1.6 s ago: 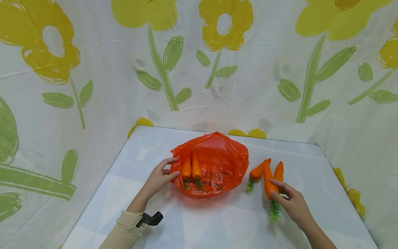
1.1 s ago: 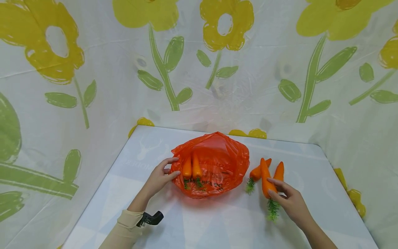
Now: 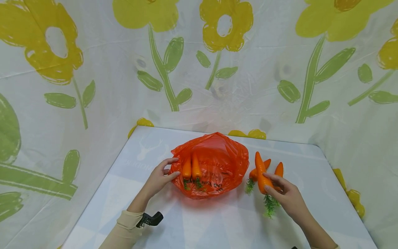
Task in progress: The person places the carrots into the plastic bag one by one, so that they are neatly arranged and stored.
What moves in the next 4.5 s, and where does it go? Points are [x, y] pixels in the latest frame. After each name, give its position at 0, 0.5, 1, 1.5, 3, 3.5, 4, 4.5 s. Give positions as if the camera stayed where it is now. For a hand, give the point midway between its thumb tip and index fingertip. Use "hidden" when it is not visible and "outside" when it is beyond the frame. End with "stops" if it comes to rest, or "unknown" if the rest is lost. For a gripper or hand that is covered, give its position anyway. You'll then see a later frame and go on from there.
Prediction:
orange carrot with green leaves: [262, 176] [260, 174] [259, 170] [256, 168] [241, 168] [236, 167] [231, 167] [227, 167]
right hand: [263, 180] [262, 178] [261, 175] [258, 174] [243, 174] [238, 173] [232, 172] [228, 172]

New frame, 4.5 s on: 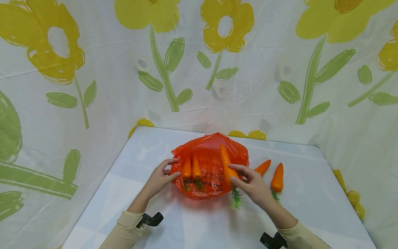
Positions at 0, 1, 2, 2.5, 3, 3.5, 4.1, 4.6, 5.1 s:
orange carrot with green leaves: [228, 167] [217, 167] [211, 163] [208, 161] [208, 159] [208, 157] [207, 158] [205, 162] [204, 165]
right hand: [228, 172] [218, 171] [210, 165] [207, 163] [207, 159] [206, 156] [205, 157] [202, 162] [201, 166]

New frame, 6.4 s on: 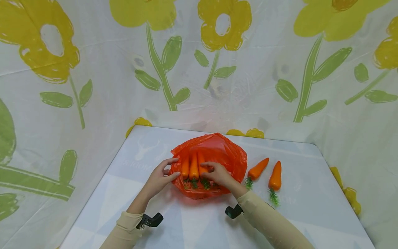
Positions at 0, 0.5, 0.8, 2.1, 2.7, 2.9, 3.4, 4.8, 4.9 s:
right hand: [199, 170] [200, 169] [201, 168] [210, 166] [216, 164] [219, 163] [223, 162] [236, 162] [237, 162]

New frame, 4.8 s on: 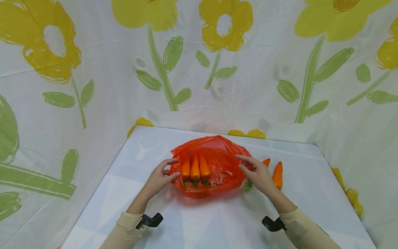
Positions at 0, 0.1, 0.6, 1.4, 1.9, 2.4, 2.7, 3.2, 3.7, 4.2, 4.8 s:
right hand: [236, 162] [238, 162] [243, 162] [251, 160] [256, 160] [260, 163] [264, 165] [270, 167] [276, 171] [277, 176] [275, 178]

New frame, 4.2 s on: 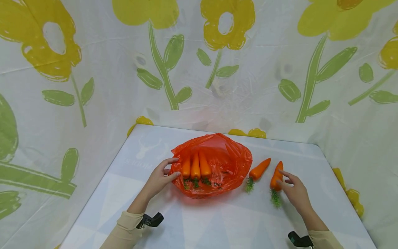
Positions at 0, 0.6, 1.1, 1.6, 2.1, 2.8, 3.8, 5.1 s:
right hand: [278, 176] [275, 178] [273, 179] [276, 181] [277, 182] [278, 181] [274, 179] [268, 177]

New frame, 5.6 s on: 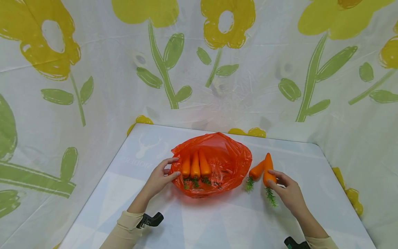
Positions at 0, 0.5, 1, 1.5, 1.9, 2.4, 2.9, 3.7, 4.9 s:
orange carrot with green leaves: [269, 172] [268, 170] [266, 169] [264, 168] [263, 166] [261, 165] [258, 164] [250, 163] [238, 164]
right hand: [267, 175] [266, 175] [265, 174] [263, 174] [262, 173] [260, 172] [257, 171] [250, 171] [238, 172]

